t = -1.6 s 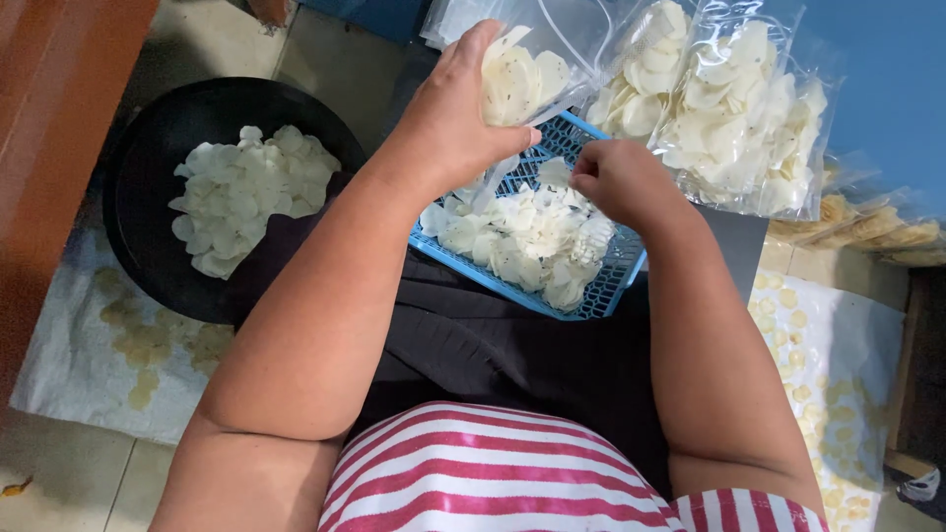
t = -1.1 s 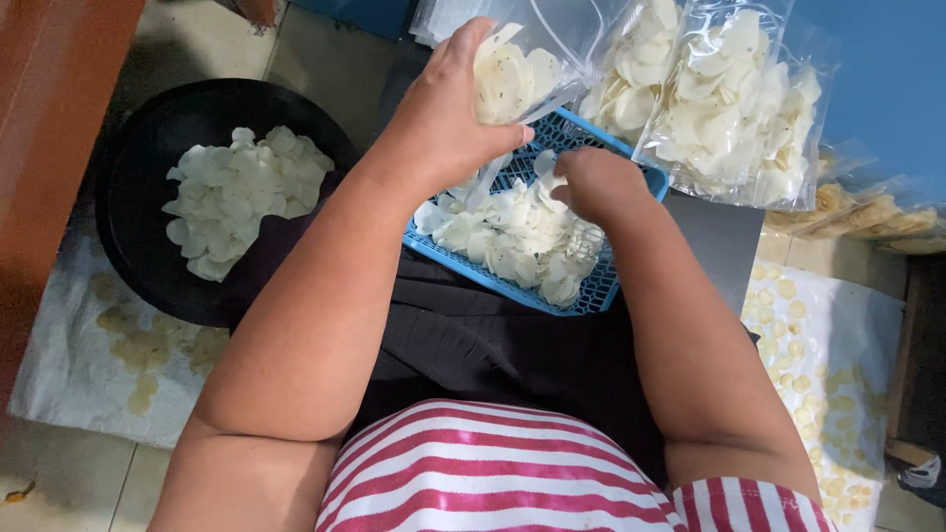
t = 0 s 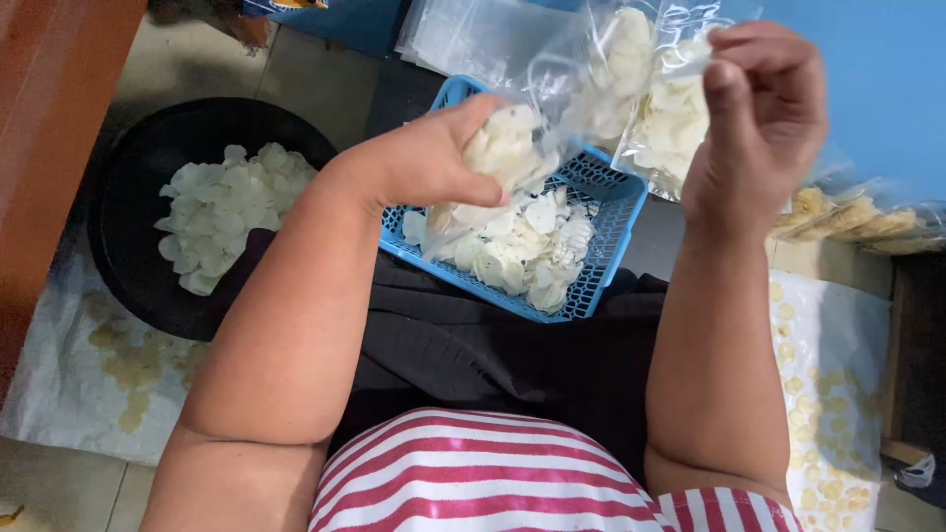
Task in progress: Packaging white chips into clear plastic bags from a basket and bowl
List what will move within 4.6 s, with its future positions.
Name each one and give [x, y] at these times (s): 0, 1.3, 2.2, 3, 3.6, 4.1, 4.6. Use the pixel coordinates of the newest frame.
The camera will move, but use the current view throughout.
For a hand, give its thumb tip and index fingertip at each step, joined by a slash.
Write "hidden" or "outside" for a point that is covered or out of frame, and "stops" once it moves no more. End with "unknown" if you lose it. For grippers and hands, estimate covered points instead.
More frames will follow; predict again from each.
clear plastic bag partly filled with chips: [506, 151] [489, 164] [487, 153] stops
left hand: [488, 200]/[516, 109] [471, 135]/[484, 108] [455, 119]/[483, 114] [470, 111]/[499, 108] [459, 104]/[480, 97] [460, 116]/[486, 107] [474, 115]/[491, 102]
right hand: [713, 65]/[738, 63] [503, 173]/[506, 167] [562, 207]/[558, 204] [519, 137]/[523, 142] [540, 204]/[542, 205] [528, 211]/[526, 205] [550, 123]/[549, 114]

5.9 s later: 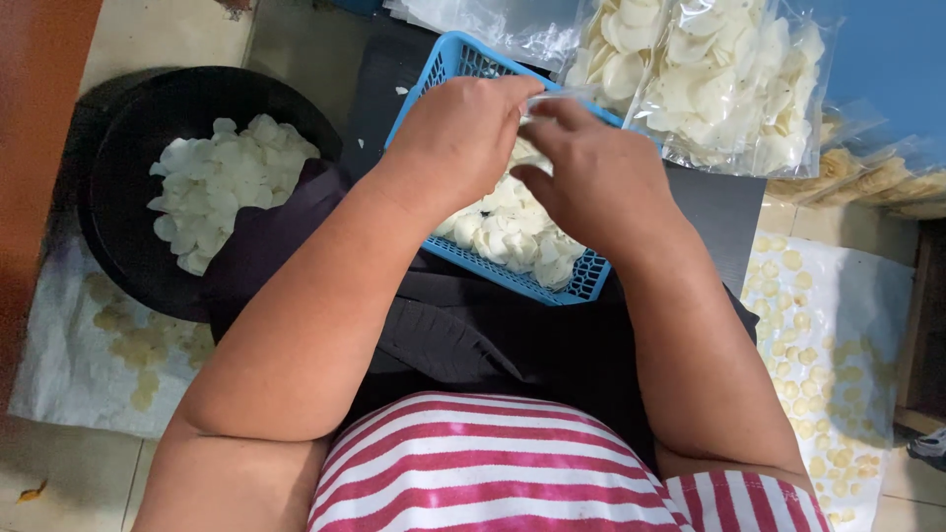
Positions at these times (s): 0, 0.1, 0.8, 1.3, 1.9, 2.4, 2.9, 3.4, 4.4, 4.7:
clear plastic bag partly filled with chips: [523, 145] [532, 135] [483, 98] [483, 105] [502, 126] [503, 132] [510, 131] [504, 126] [492, 99] [488, 102]
left hand: [510, 112]/[532, 101] [512, 115]/[537, 94] [444, 38]/[472, 26] [440, 52]/[470, 47] [476, 75]/[492, 70] [483, 80]/[506, 76] [482, 93]/[503, 100] [472, 85]/[497, 85] [458, 52]/[485, 46] [458, 53]/[483, 45]
right hand: [528, 168]/[535, 132] [531, 183]/[516, 160] [513, 202]/[508, 186] [497, 195]/[492, 193] [618, 85]/[615, 68] [538, 124]/[514, 111] [609, 105]/[607, 101] [508, 259]/[535, 223] [472, 232]/[448, 197] [490, 217]/[479, 203]

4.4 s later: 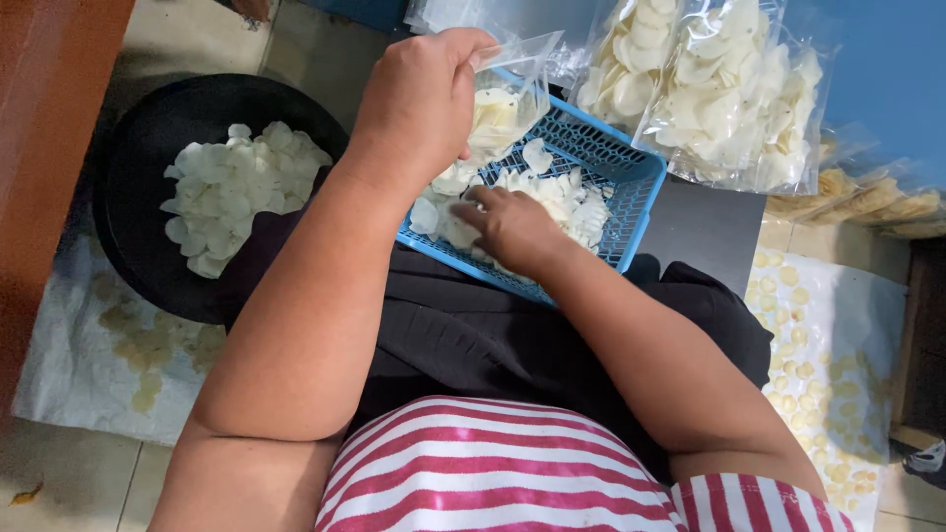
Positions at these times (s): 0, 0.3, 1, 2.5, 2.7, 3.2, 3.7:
clear plastic bag partly filled with chips: [500, 109] [496, 112] [502, 131] [521, 138] [515, 140] [508, 130] [504, 131]
left hand: [468, 64]/[494, 59] [468, 66]/[491, 59] [475, 93]/[498, 88] [493, 105]/[516, 92] [495, 100]/[514, 89] [478, 86]/[502, 81] [472, 88]/[497, 80]
right hand: [477, 239]/[454, 205] [495, 225]/[484, 211] [624, 134]/[620, 111] [573, 115]/[551, 110] [547, 132]/[534, 125] [580, 178]/[584, 178] [547, 233]/[536, 226]

